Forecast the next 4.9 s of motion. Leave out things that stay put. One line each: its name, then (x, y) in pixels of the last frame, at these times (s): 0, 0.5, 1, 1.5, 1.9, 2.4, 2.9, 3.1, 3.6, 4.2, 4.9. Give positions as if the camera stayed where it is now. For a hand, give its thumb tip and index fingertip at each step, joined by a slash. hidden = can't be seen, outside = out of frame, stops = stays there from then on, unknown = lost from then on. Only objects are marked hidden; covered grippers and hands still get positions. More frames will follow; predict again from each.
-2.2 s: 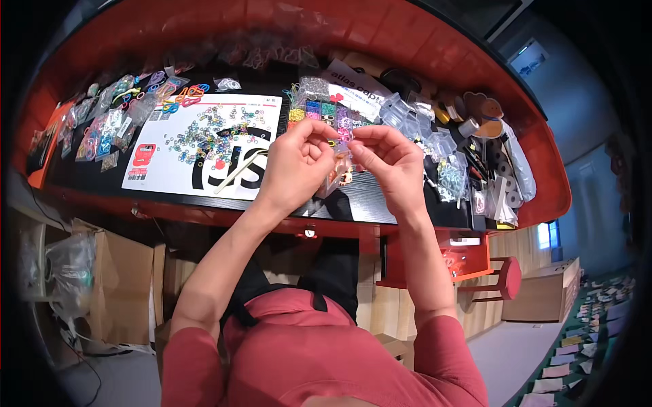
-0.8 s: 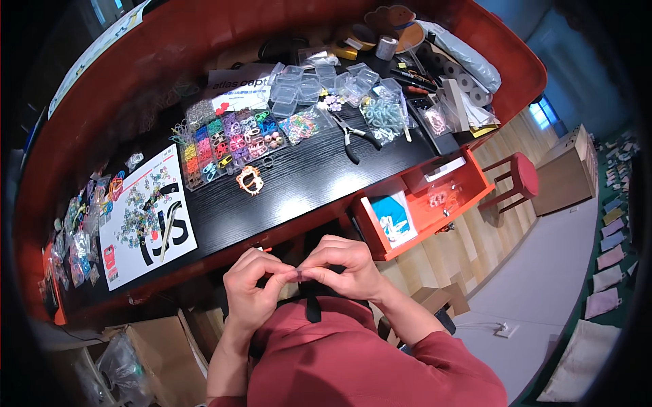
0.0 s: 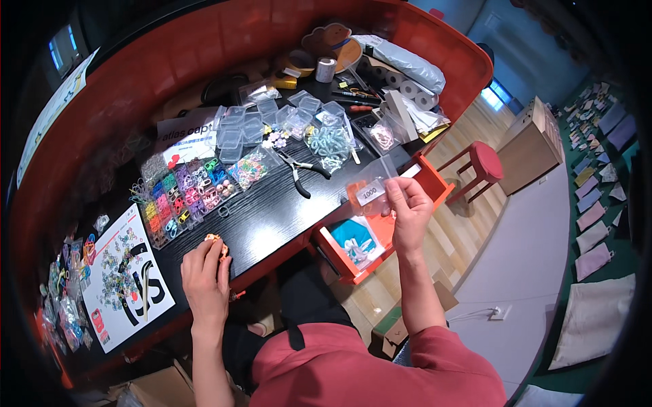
small zip bag of orange clasps labeled 1000: (371, 191) (408, 174) (417, 135) (284, 186) (267, 202) stops
bunch of orange plastic charms: (216, 244) (210, 247) (212, 244) (206, 244) (201, 244) (201, 249) (205, 248) (202, 248) (195, 259) (220, 289) (236, 306)
clear zip bag of orange charms: hidden hidden hidden hidden hidden hidden hidden (416, 193) (359, 200) (223, 258) (245, 266)
left hand: (226, 260)/(218, 242) (212, 261)/(209, 244) (214, 259)/(208, 246) (210, 255)/(207, 246) (200, 253)/(196, 244) (204, 253)/(198, 243) (206, 253)/(200, 243) (205, 253)/(196, 238) (196, 261)/(199, 241) (234, 273)/(240, 270) (264, 297)/(255, 285)
right hand: (392, 183)/(386, 183) (429, 175)/(422, 176) (436, 144)/(429, 144) (306, 168)/(299, 173) (392, 175)/(393, 173) (409, 193)/(411, 186) (424, 188)/(420, 183) (433, 184)/(432, 178) (382, 178)/(382, 187) (269, 277)/(248, 250) (266, 208)/(266, 216)

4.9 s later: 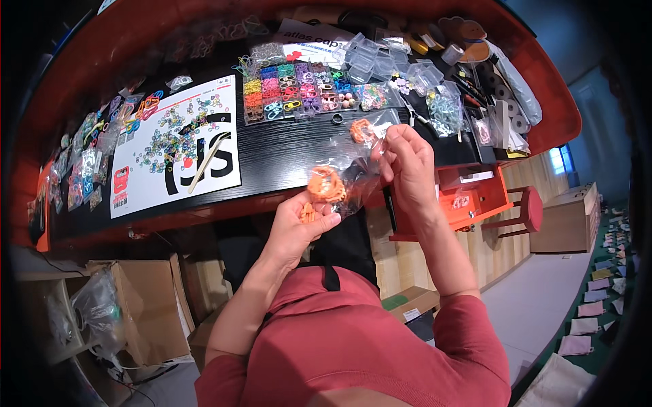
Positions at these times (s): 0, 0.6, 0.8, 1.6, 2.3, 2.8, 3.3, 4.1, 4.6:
bunch of orange plastic charms: (307, 213) (263, 234) (256, 176) (292, 119) (296, 119) (292, 123) (288, 127) (301, 129) (312, 129)
clear zip bag of orange charms: (338, 177) (337, 164) (323, 156) (320, 129) (324, 130) (344, 142) (337, 136) (330, 141) (329, 150)
left hand: (339, 215)/(332, 201) (266, 205)/(292, 217) (259, 156)/(279, 152) (292, 118)/(299, 115) (305, 123)/(302, 109) (314, 139)/(312, 128) (311, 127)/(303, 120) (306, 129)/(302, 114) (314, 130)/(316, 123)
right hand: (390, 132)/(385, 140) (388, 104)/(368, 111) (360, 93)/(344, 98) (334, 73)/(318, 82) (340, 82)/(326, 86) (353, 77)/(338, 83) (351, 89)/(341, 89) (345, 90)/(334, 89) (345, 90)/(335, 90)

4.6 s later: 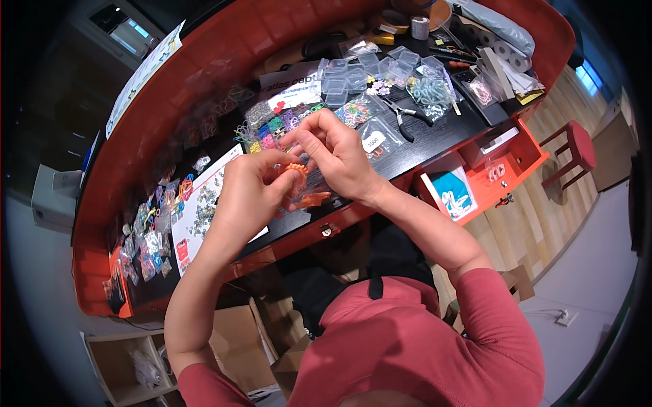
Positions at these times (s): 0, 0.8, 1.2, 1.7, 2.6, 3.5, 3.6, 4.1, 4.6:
small zip bag of orange clasps labeled 1000: (375, 141) (375, 141) (375, 141) (375, 141) (375, 141) (375, 141) (375, 141) (383, 155) (402, 190)
clear zip bag of orange charms: (314, 185) (317, 185) (324, 207) (330, 231) (353, 240) (487, 160) (502, 160) (500, 171) (500, 171)
left hand: (295, 175)/(298, 167) (324, 213)/(302, 159) (301, 192)/(325, 187) (286, 199)/(334, 214) (343, 229)/(354, 224) (405, 239)/(402, 207) (392, 226)/(391, 210) (365, 167)/(367, 155) (379, 214)/(361, 176)
right hand: (302, 133)/(298, 135) (307, 110)/(300, 118) (317, 153)/(310, 136) (345, 191)/(316, 182) (370, 220)/(352, 216) (506, 161)/(496, 148) (519, 157)/(510, 147) (424, 198)/(408, 194) (419, 168)/(402, 171)

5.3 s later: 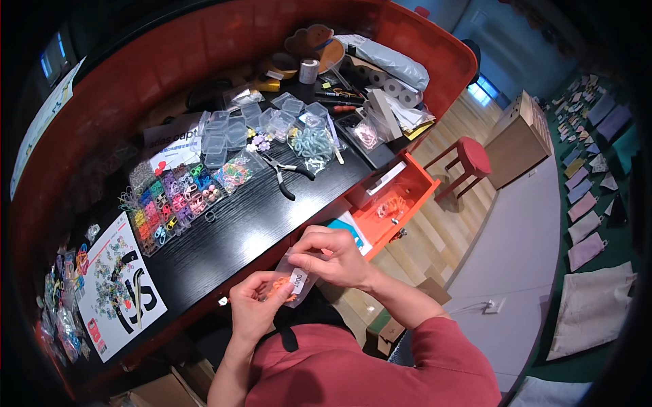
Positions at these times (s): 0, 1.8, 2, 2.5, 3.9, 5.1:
small zip bag of orange clasps labeled 1000: (291, 282) (366, 132) (346, 181) (276, 237) (368, 110) (344, 119)
clear bag of pale blue clasps: (312, 141) (312, 141) (312, 141) (312, 141) (312, 141) (200, 254)
small clear bag of pink clasps: (366, 134) (375, 125) (357, 187) (320, 240) hidden hidden
left hand: (288, 286)/(284, 276) (205, 252)/(205, 244) (234, 228)/(229, 207) (271, 233)/(276, 225) (208, 252)/(206, 246) (185, 259)/(178, 246)
right hand: (294, 257)/(294, 256) (393, 134)/(392, 131) (386, 162)/(384, 159) (324, 226)/(323, 219) (386, 113)/(389, 116) (215, 252)/(213, 236)

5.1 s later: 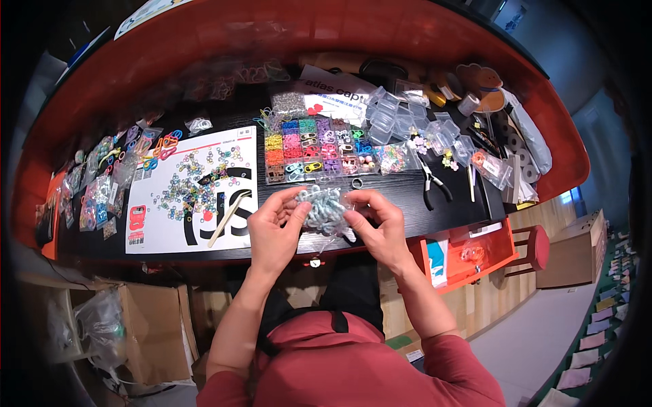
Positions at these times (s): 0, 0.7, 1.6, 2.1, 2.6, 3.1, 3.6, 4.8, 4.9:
clear bag of pale blue clasps: (325, 210) (316, 204) (313, 223) (324, 221) (332, 217) (333, 218) (330, 218) (456, 193) (456, 193)
left hand: (307, 205)/(305, 190) (312, 215)/(291, 180) (315, 230)/(307, 213) (318, 236)/(308, 219) (322, 242)/(307, 212) (318, 233)/(306, 209) (315, 233)/(301, 215) (147, 308)/(139, 302) (120, 321)/(115, 319)
right hand: (344, 216)/(348, 201) (345, 208)/(347, 199) (326, 240)/(332, 204) (325, 245)/(335, 214) (328, 236)/(334, 209) (333, 232)/(334, 203) (332, 217)/(337, 207) (405, 202)/(399, 193) (365, 209)/(355, 202)

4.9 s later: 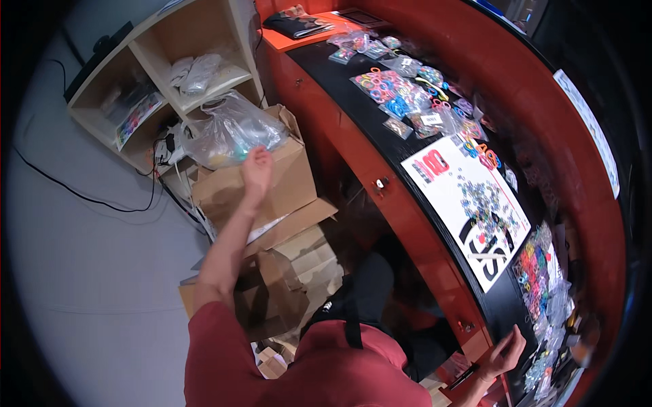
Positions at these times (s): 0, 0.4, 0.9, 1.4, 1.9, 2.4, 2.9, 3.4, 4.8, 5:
translucent plastic carrier bag: (232, 132) (247, 135) (247, 134) (234, 123) (274, 218) (404, 344) (432, 347) (439, 361) stops
left hand: (267, 155)/(264, 147) (222, 116)/(205, 122) (222, 103)/(231, 105) (216, 74)/(217, 81) (199, 64)/(200, 54) (425, 363)/(443, 331) (469, 339)/(471, 331) (432, 359)/(442, 319) (432, 387)/(452, 314) (441, 381)/(457, 312)
right hand: (512, 335)/(517, 327) (513, 324)/(515, 318) (505, 316)/(507, 312) (498, 312)/(500, 303) (441, 305)/(448, 291) (456, 324)/(471, 308) (477, 362)/(479, 353) (481, 386)/(495, 370) (443, 347)/(451, 328) (443, 343)/(450, 331)

